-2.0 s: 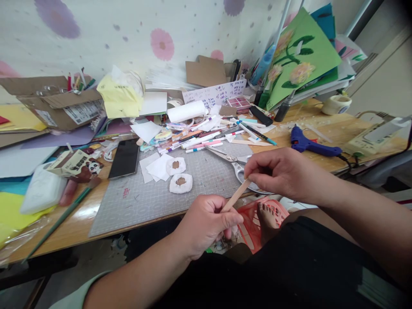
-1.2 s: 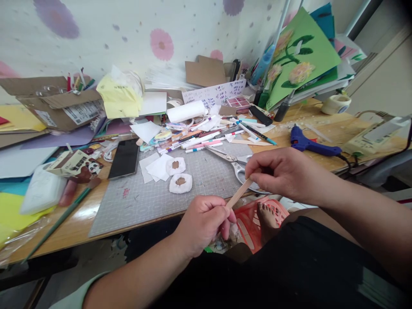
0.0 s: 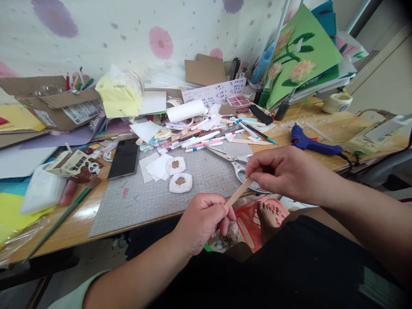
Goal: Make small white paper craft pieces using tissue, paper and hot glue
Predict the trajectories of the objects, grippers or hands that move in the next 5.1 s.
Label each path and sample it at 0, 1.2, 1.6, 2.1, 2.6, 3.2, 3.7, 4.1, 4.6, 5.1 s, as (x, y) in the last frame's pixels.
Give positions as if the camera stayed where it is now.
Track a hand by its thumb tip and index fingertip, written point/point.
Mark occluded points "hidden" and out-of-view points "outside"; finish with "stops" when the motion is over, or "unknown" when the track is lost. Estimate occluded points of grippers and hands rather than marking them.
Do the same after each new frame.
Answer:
left hand: (227, 212)/(235, 222) (229, 213)/(239, 221) (227, 210)/(232, 226) (229, 207)/(231, 225) (226, 214)/(230, 225) (226, 215)/(230, 226) (229, 214)/(234, 227) (232, 211)/(236, 226) (227, 222)/(234, 226) (228, 219)/(243, 230)
right hand: (251, 179)/(251, 183) (252, 179)/(250, 184) (250, 181)/(245, 188) (250, 182)/(246, 188) (249, 183)/(244, 189) (248, 185)/(244, 190) (247, 185)/(242, 191) (249, 183)/(245, 188) (248, 184)/(242, 188) (245, 182)/(248, 184)

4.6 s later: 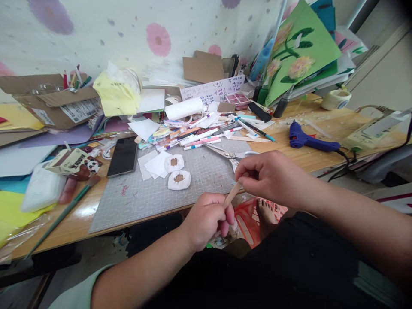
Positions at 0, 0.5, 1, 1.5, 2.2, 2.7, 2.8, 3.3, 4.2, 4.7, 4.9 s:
wooden craft stick: (232, 194) (233, 193) (234, 193) (236, 195) (238, 196) (238, 200) (238, 202) (239, 199) (246, 192) (246, 191) (239, 192)
left hand: (224, 218)/(231, 222) (224, 215)/(239, 225) (227, 199)/(237, 219) (226, 216)/(236, 225) (228, 217)/(236, 231) (231, 208)/(244, 234) (232, 210)/(244, 234) (228, 220)/(241, 233) (229, 221)/(242, 221) (240, 213)/(236, 226) (236, 212)/(232, 225)
right hand: (244, 180)/(239, 185) (242, 178)/(244, 180) (240, 172)/(248, 178) (238, 174)/(246, 181) (239, 177)/(246, 183) (239, 179)/(248, 185) (239, 181)/(247, 187) (240, 182)/(247, 187) (248, 173)/(257, 175) (244, 163)/(257, 173) (254, 155)/(261, 163)

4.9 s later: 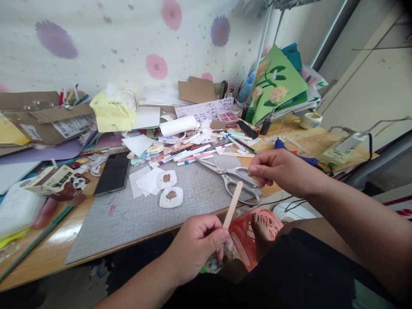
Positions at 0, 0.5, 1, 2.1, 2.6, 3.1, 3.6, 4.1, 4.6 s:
wooden craft stick: (232, 209) (233, 208) (231, 210) (231, 213) (230, 212) (220, 208) (219, 208) (228, 221) (274, 180)
left hand: (229, 230)/(226, 244) (226, 229)/(220, 241) (231, 223)/(231, 245) (229, 227)/(222, 252) (232, 226)/(221, 248) (227, 219)/(210, 236) (220, 221)/(207, 237) (238, 222)/(231, 251) (247, 244)/(248, 263)
right hand: (244, 172)/(250, 180) (243, 193)/(253, 189) (240, 197)/(233, 198) (244, 198)/(233, 202) (243, 200)/(233, 204) (229, 197)/(219, 190) (238, 186)/(227, 189) (236, 199)/(223, 191) (280, 154)/(276, 165)

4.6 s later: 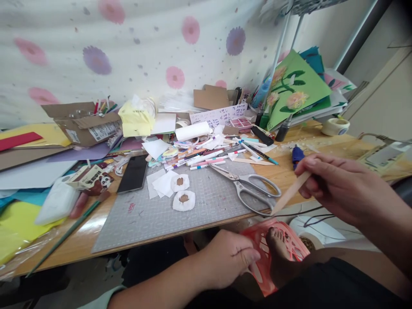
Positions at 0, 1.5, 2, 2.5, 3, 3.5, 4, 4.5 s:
wooden craft stick: (292, 191) (233, 197) (233, 199) (237, 198) (241, 196) (242, 196) (242, 195) (252, 193)
left hand: (260, 256)/(261, 277) (228, 223)/(231, 227) (224, 231)/(231, 229) (228, 229)/(233, 229) (232, 225)/(238, 229) (232, 227)/(237, 227) (229, 222)/(233, 229) (234, 225)/(238, 227)
right hand: (298, 163)/(294, 175) (231, 169)/(234, 183) (230, 172)/(236, 187) (233, 172)/(240, 187) (240, 170)/(245, 185) (240, 170)/(245, 184) (238, 179)/(245, 187) (248, 171)/(256, 184)

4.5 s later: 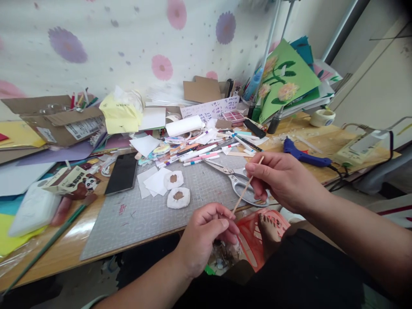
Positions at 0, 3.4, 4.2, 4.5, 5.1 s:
blue hot glue gun: (300, 155) (252, 151) (227, 138) (225, 138) (229, 162)
white tissue-wrapped cardboard piece: (173, 179) (168, 177) (188, 151) (178, 147) (174, 149)
left hand: (230, 219)/(234, 221) (171, 192)/(171, 175) (190, 168)/(199, 149) (181, 160)/(189, 145) (177, 157)/(188, 144)
right hand: (243, 165)/(252, 177) (238, 154)/(238, 158) (204, 154)/(212, 148) (207, 152)/(212, 148) (215, 168)/(215, 172)

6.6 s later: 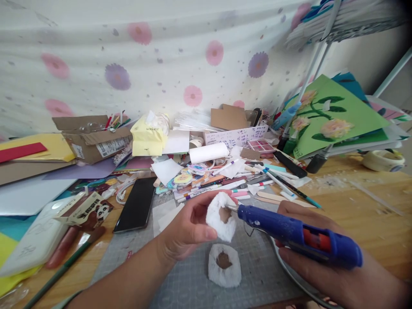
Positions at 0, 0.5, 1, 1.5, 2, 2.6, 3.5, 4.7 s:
blue hot glue gun: (299, 234) (306, 248) (309, 251) (312, 254) (299, 247) (262, 191) (199, 168) (204, 169)
white tissue-wrapped cardboard piece: (222, 215) (224, 219) (223, 220) (223, 221) (220, 218) (245, 254) (212, 206) (212, 211)
left hand: (219, 237)/(230, 193) (220, 242)/(232, 196) (219, 247)/(234, 198) (216, 246)/(233, 198) (217, 243)/(228, 196) outside/(256, 227) (203, 201)/(217, 193) (197, 210)/(220, 200)
right hand: (284, 244)/(283, 252) (281, 254)/(276, 260) (283, 259)/(273, 261) (284, 262)/(282, 272) (290, 264)/(295, 274) (248, 190)/(240, 192) (193, 132)/(193, 127) unknown

